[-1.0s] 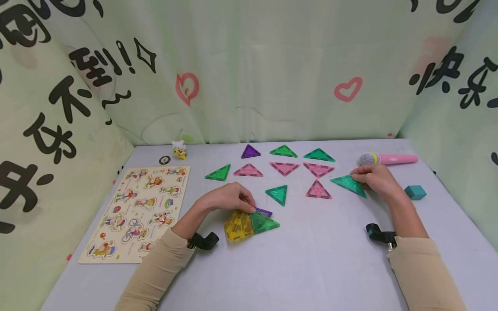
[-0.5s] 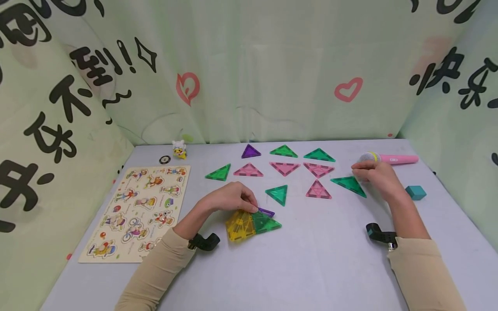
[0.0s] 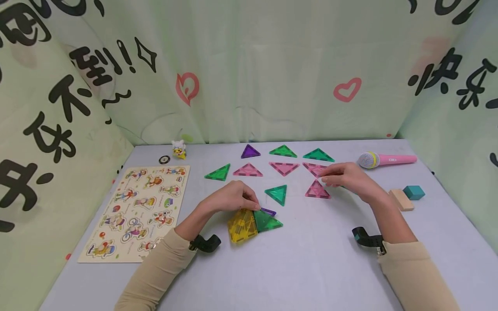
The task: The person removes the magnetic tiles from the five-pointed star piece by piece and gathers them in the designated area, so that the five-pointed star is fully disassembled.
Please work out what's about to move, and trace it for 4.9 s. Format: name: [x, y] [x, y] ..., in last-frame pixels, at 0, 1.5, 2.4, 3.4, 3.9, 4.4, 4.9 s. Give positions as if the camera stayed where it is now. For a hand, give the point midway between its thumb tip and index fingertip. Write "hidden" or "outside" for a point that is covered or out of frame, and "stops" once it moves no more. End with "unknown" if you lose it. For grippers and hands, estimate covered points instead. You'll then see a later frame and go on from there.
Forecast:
green triangular magnetic tile: [266, 222] [267, 221] [269, 219] [299, 213] [337, 200] [349, 198] [346, 200]
yellow triangular magnetic tile: [247, 226] [250, 227] [255, 230] [260, 232] stops
yellow triangular magnetic tile: [235, 227] [237, 228] [241, 232] [245, 237] stops
right hand: [325, 176] [283, 218] [287, 213] [318, 206] [354, 197] [364, 197] [362, 197]

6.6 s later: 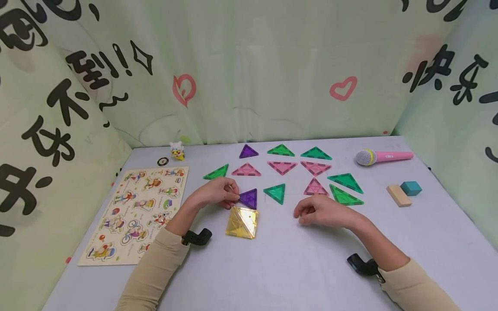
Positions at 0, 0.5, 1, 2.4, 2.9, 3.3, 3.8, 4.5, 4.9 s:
yellow triangular magnetic tile: [248, 219] [247, 219] [247, 219] [267, 207] [245, 179] [218, 155] [214, 153] stops
yellow triangular magnetic tile: [237, 227] [235, 229] [236, 229] [260, 224] stops
left hand: [245, 196] [247, 206] [247, 211] [262, 204] [242, 179] [217, 158] [213, 154] [214, 153] [243, 171]
right hand: [303, 218] [303, 218] [300, 218] [285, 224] stops

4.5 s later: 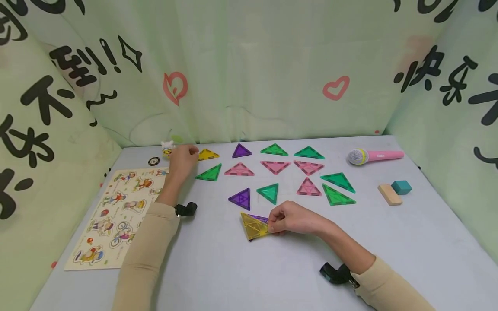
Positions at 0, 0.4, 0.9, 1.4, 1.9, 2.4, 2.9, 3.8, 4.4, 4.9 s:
yellow triangular magnetic tile: [253, 227] [253, 226] [254, 227] [257, 229] [258, 230] [259, 228] [261, 228] [251, 211] [220, 192] [209, 191]
purple triangular magnetic tile: [261, 219] [260, 217] [257, 216] [258, 219] [258, 219] [259, 238] [262, 239] [263, 232] stops
left hand: [207, 152] [236, 171] [253, 216] [256, 223] [256, 225] [257, 224] [260, 223] [249, 208] [221, 189] [209, 190]
right hand: [276, 228] [276, 225] [274, 221] [274, 220] [275, 219] [272, 215] [272, 224] stops

